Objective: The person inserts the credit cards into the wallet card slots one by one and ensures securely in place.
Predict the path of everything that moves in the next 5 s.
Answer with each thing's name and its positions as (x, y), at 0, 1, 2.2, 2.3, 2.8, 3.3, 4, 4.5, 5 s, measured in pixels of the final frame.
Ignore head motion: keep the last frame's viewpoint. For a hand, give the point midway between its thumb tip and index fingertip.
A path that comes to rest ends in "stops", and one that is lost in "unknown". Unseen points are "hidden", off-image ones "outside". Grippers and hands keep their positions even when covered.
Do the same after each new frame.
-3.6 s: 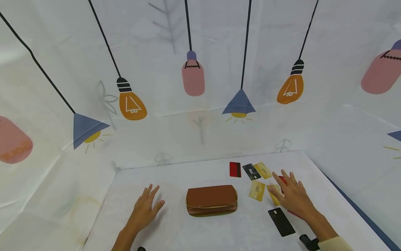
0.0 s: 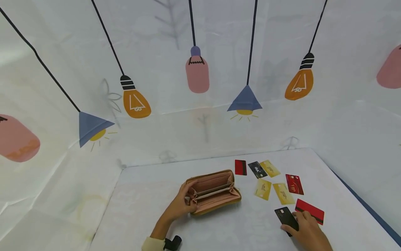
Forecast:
plain black credit card: (288, 220) (288, 218) (249, 186) (246, 184) (230, 179) (214, 178) (204, 180) stops
right hand: (290, 227) (296, 231) (257, 189) (254, 187) (239, 182) (221, 180) (211, 182) stops

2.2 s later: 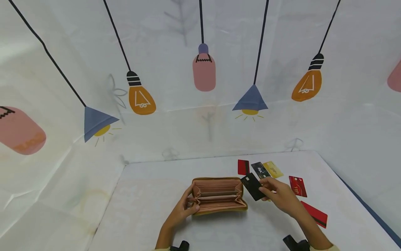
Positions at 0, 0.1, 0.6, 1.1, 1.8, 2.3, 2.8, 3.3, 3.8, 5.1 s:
plain black credit card: (253, 187) (250, 185) (235, 179) (218, 178) (208, 179) (207, 180) (207, 181) (207, 181) (206, 183) (205, 185)
right hand: (261, 190) (258, 188) (243, 182) (225, 179) (214, 181) (213, 182) (212, 182) (213, 182) (211, 184) (209, 184)

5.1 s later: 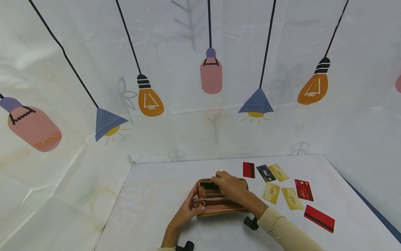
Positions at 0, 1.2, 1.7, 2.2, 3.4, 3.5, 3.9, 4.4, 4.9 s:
right hand: (214, 185) (209, 186) (210, 187) (211, 188) (306, 203) (312, 206) (323, 218) (324, 228) (324, 228)

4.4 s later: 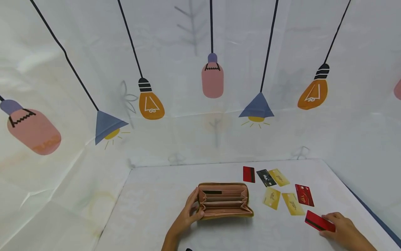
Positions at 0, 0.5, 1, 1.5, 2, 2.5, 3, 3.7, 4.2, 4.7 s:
red credit card with black stripe: (320, 223) (321, 224) (321, 223) (321, 224) (321, 226) (302, 215) (263, 194) (233, 184) (233, 187) (231, 188)
right hand: (325, 233) (325, 234) (328, 233) (326, 228) (326, 224) (308, 211) (267, 190) (235, 181) (237, 185) (236, 187)

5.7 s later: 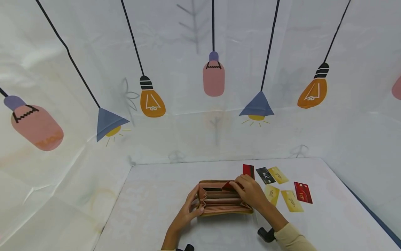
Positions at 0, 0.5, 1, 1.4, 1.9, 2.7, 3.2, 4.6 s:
right hand: (233, 188) (233, 189) (232, 187) (236, 187) (237, 188) (238, 187) (237, 189) (230, 196)

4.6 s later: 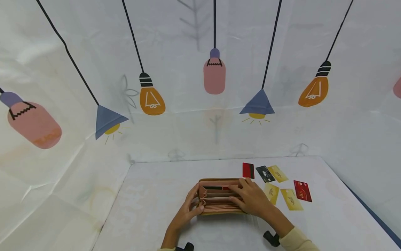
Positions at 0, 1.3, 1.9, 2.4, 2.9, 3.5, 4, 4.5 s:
gold credit card: (291, 199) (291, 199) (293, 199) (292, 199) (292, 199) (289, 195) (265, 180) (246, 176)
right hand: (229, 195) (288, 200) (295, 206) (295, 209) (299, 206) (298, 196) (274, 182) (253, 178)

